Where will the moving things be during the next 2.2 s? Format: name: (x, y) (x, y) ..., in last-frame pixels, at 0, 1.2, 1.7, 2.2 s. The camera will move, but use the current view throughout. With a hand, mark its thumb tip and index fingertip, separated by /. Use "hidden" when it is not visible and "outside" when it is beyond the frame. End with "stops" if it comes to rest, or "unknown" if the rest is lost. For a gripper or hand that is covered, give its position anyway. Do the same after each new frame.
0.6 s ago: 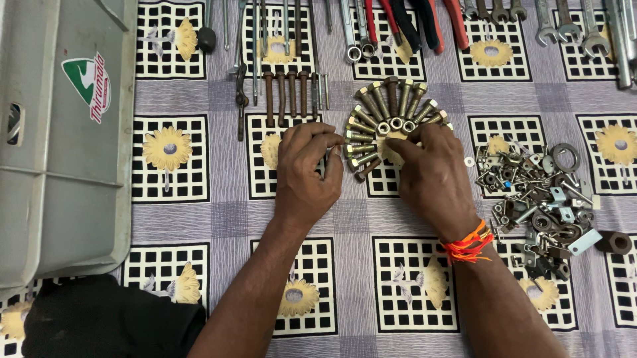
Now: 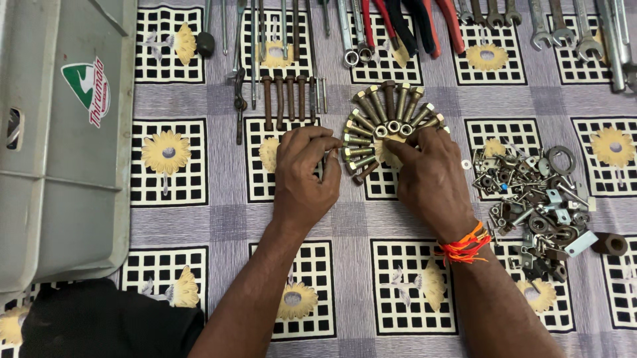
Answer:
right hand: (412, 161)/(390, 141) (615, 173)/(618, 164) (609, 234)/(605, 220) (587, 233)/(588, 226)

